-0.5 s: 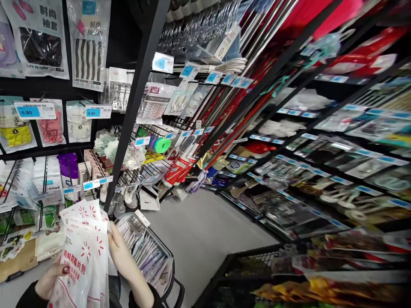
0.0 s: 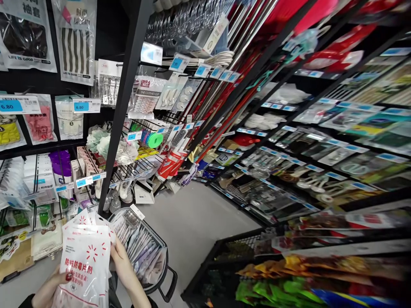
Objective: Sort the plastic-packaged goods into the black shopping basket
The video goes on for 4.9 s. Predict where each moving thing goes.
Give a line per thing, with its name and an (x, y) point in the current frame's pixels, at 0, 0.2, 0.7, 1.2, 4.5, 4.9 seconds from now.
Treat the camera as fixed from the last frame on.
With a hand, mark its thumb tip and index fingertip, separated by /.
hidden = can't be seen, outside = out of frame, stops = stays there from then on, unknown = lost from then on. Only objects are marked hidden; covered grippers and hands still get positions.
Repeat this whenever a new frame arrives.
bunch of white and red plastic packets: (85, 264) (84, 267) (79, 272) (82, 268) (75, 265) (75, 268)
left hand: (72, 271)/(75, 261) (72, 276)/(79, 260) (70, 277)/(74, 260) (70, 250)/(75, 250) (69, 293)/(76, 285) (67, 281)/(76, 261)
right hand: (107, 241)/(102, 229) (107, 246)/(98, 235) (104, 243)/(98, 245) (97, 255)/(94, 250) unknown

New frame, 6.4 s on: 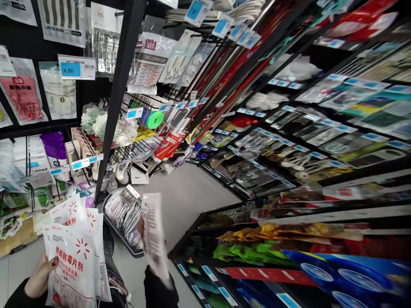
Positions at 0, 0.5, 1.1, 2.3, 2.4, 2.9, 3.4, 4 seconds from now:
bunch of white and red plastic packets: (74, 255) (78, 254) (78, 256) hidden hidden (78, 249) (74, 254) (76, 247)
white and red mothproof tablet packet: (154, 237) (110, 232) (107, 232) hidden hidden hidden hidden hidden
white and red mothproof tablet packet: (71, 267) (77, 266) (75, 263) (167, 232) (136, 224) (104, 234) (100, 240) hidden
right hand: (162, 217)/(144, 217) (116, 218)/(112, 219) (105, 252)/(114, 235) (148, 216)/(144, 219) (149, 212)/(147, 213) (110, 226)/(105, 225) (110, 235)/(105, 228) (91, 250)/(95, 250)

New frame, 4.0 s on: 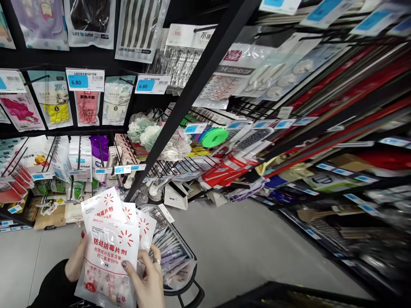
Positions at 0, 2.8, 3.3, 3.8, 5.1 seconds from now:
bunch of white and red plastic packets: (112, 248) hidden (99, 241) (111, 252) hidden
white and red mothproof tablet packet: (109, 261) (226, 270) (149, 228) (134, 256) hidden
right hand: (128, 259)/(130, 261) (204, 238)/(186, 236) (173, 226)/(165, 226) unknown

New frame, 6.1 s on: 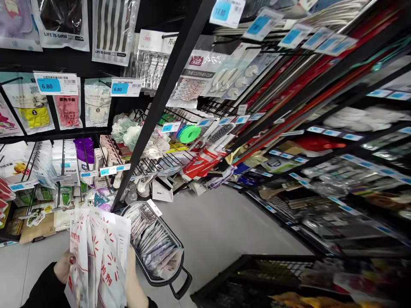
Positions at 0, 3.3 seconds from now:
bunch of white and red plastic packets: (95, 259) (127, 234)
left hand: (80, 262)/(91, 245) (115, 234)/(119, 227)

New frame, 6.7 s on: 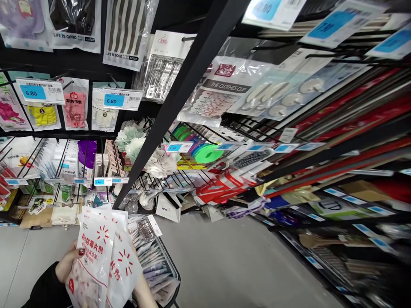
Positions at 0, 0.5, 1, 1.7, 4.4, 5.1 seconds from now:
bunch of white and red plastic packets: (103, 259) (99, 264) (100, 266) (100, 265) (102, 273) (98, 269)
left hand: (84, 250)/(86, 243) (85, 251)/(83, 248) (95, 264)/(103, 245) (95, 259)/(98, 249) (83, 259)/(87, 253) (93, 257)/(95, 251)

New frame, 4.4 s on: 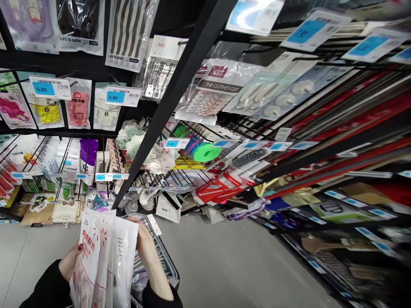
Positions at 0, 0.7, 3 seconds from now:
left hand: (85, 246)/(89, 242) (94, 244)/(96, 239) (82, 245)/(87, 239)

